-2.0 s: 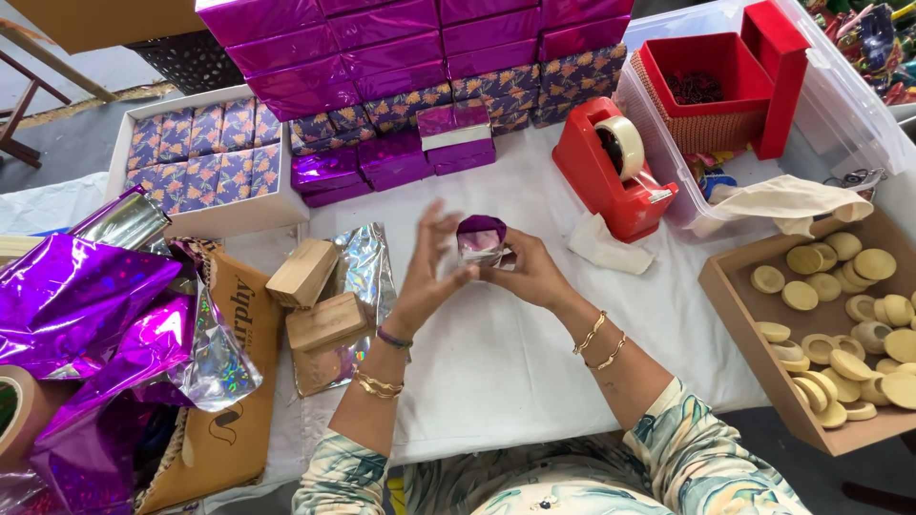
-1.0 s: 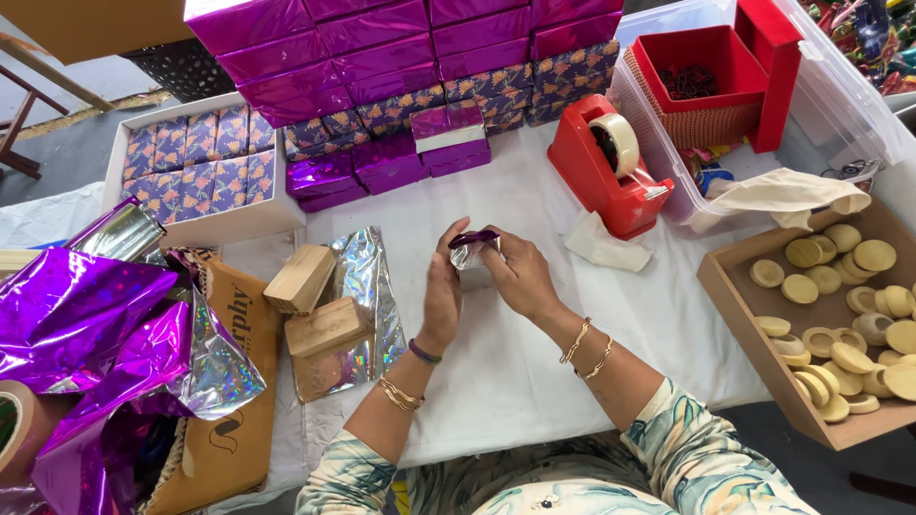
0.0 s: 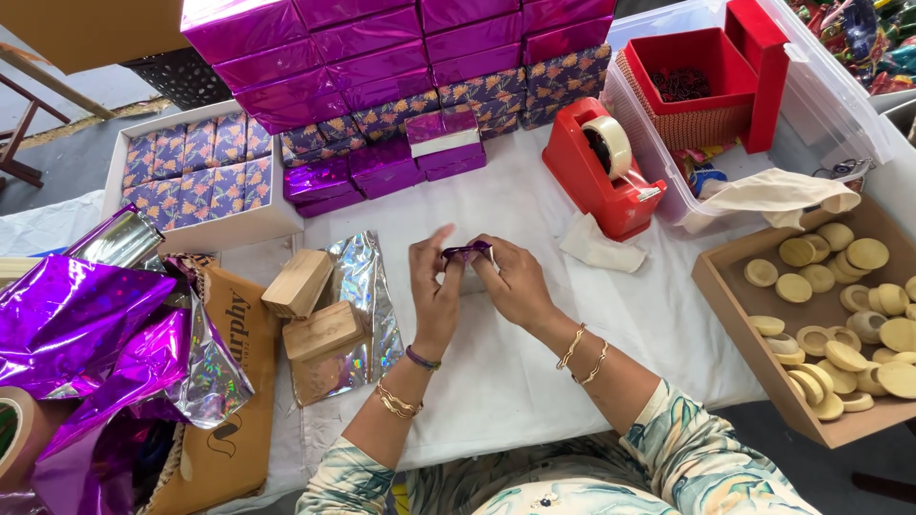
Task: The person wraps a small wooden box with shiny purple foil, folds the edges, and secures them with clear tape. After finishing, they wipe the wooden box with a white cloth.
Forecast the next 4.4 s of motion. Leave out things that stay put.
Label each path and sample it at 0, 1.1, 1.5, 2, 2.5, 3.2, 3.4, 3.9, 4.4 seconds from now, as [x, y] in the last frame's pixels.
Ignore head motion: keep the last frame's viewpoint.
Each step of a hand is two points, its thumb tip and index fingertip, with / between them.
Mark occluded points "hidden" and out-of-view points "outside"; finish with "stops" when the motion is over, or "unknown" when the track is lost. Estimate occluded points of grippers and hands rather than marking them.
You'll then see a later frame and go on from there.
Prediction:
left hand: [459, 259]/[459, 235] [461, 261]/[459, 238] [464, 270]/[434, 246] [456, 261]/[447, 260] [462, 263]/[443, 235] [469, 261]/[462, 253] [461, 260]/[449, 245] [479, 280]/[467, 257] [472, 271]/[462, 255]
right hand: [475, 254]/[469, 254] [474, 255]/[471, 257] [479, 250]/[476, 255] [472, 257]/[470, 256] [475, 255]/[471, 256] [474, 246]/[468, 245] [472, 254]/[470, 232] [490, 245]/[506, 234] [486, 248]/[487, 247]

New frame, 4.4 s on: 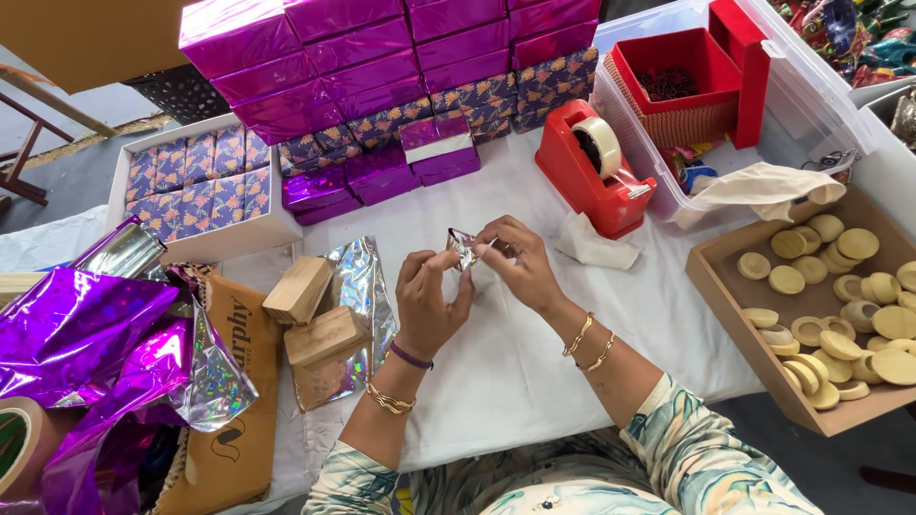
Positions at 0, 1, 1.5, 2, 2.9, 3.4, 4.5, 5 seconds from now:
small box wrapped in purple and silver foil: [464, 256] [460, 261] [464, 268] [460, 270] [466, 273] [460, 276] [453, 263] [454, 259]
left hand: [467, 271]/[455, 257] [465, 269]/[427, 245] [438, 262]/[423, 241] [428, 261]/[420, 235] [449, 266]/[454, 252] [453, 281]/[450, 262] [454, 275]/[454, 257] [450, 269]/[452, 257]
right hand: [480, 250]/[481, 248] [473, 250]/[466, 228] [469, 263]/[461, 249] [470, 264]/[466, 245] [469, 265]/[462, 255] [466, 264]/[462, 255] [465, 269]/[465, 264] [492, 242]/[501, 239]

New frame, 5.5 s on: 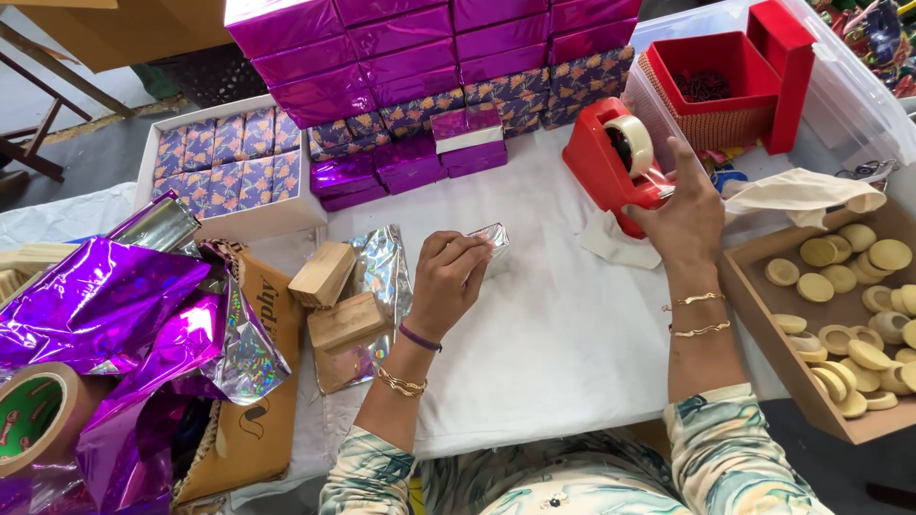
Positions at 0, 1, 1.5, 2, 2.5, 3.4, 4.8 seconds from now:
piece of clear tape: hidden hidden [655, 149] [659, 177] [655, 183] [558, 244] [516, 242]
right hand: [620, 212]/[671, 142] [653, 153]/[657, 155] [669, 151]/[685, 131] [668, 175]/[699, 150] [660, 182]/[687, 170] [563, 234]/[589, 222] [525, 241]/[520, 236]

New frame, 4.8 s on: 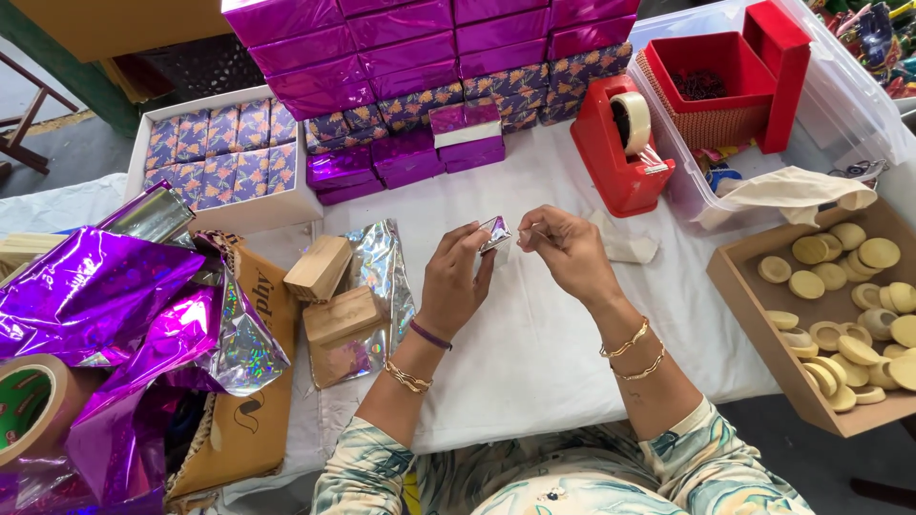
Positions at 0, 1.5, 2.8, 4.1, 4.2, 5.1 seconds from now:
small box wrapped in purple and silver foil: [492, 239] [492, 238] [503, 251] [385, 143] [381, 142] [398, 144]
piece of clear tape: [517, 236] [499, 231] hidden hidden hidden hidden
small white cloth: [627, 243] [627, 243] [627, 243] [627, 243] [627, 243] [562, 235]
left hand: [492, 251]/[485, 231] [492, 253]/[487, 233] [448, 245]/[434, 201] [452, 232]/[413, 198] [453, 231]/[413, 197] [341, 259]/[294, 236]
right hand: [526, 236]/[521, 231] [503, 233]/[537, 214] [512, 283]/[503, 236] [416, 155]/[407, 111] [409, 153]/[396, 113] [564, 253]/[572, 224]

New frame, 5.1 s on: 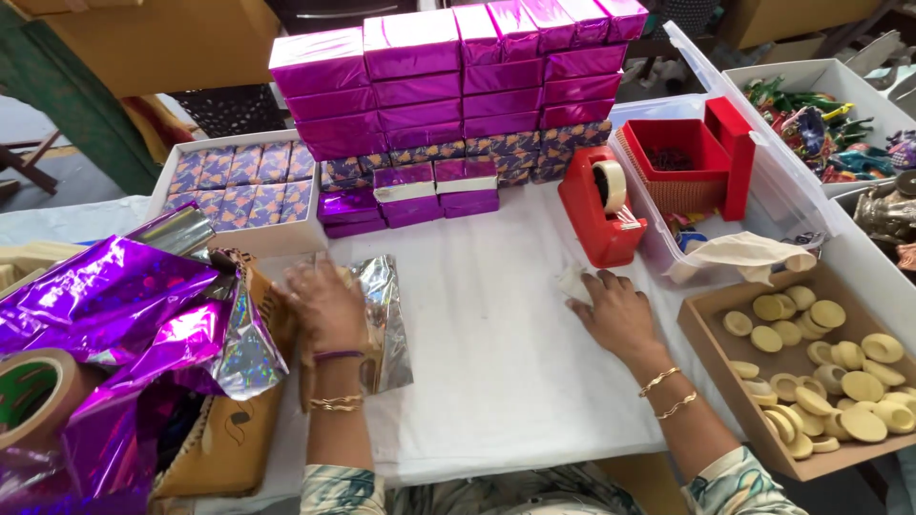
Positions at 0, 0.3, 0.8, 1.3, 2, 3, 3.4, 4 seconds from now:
small wooden box: [335, 275] [335, 271] [537, 269] [536, 274] [526, 281] [535, 270] [539, 268] [534, 277]
small white cloth: [575, 283] [573, 283] [568, 233] [557, 253] [537, 273] [537, 259] [532, 262] [547, 256]
left hand: [358, 280]/[317, 252] [336, 284]/[315, 265] [538, 287]/[513, 233] [542, 294]/[512, 230] [532, 295]/[517, 232] [536, 295]/[509, 229] stops
right hand: [575, 302]/[585, 274] [574, 290]/[568, 271] [569, 234]/[566, 220] [554, 265]/[547, 247] [538, 279]/[535, 269] [536, 281]/[531, 265] [535, 279]/[531, 272] [548, 269]/[542, 257]

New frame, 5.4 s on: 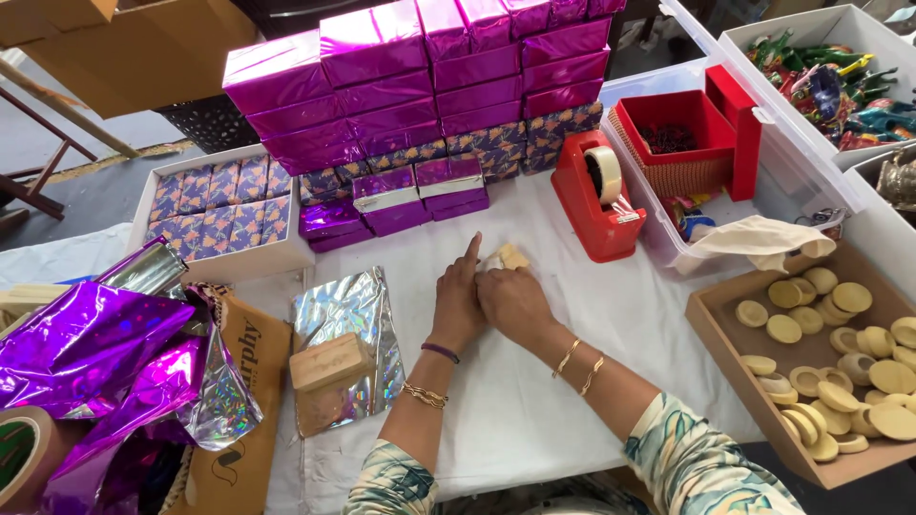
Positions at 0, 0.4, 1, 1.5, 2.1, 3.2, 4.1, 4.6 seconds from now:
small wooden box: [507, 262] [506, 262] [493, 282] [505, 264] [501, 268] [505, 257] [491, 265] [499, 258]
small white cloth: [491, 263] [489, 263] [504, 253] [476, 270] [527, 244] [482, 267] [510, 254] [482, 269]
left hand: [499, 300]/[474, 233] [494, 300]/[475, 234] [507, 291]/[483, 259] [490, 302]/[485, 291] [503, 295]/[485, 263] [484, 293]/[472, 246] [508, 307]/[476, 249] [498, 295]/[478, 258]
right hand: [490, 289]/[491, 288] [489, 286]/[485, 281] [497, 277]/[486, 260] [489, 282]/[476, 271] [525, 244]/[523, 233] [484, 280]/[476, 266] [507, 265]/[502, 255] [489, 281]/[481, 272]

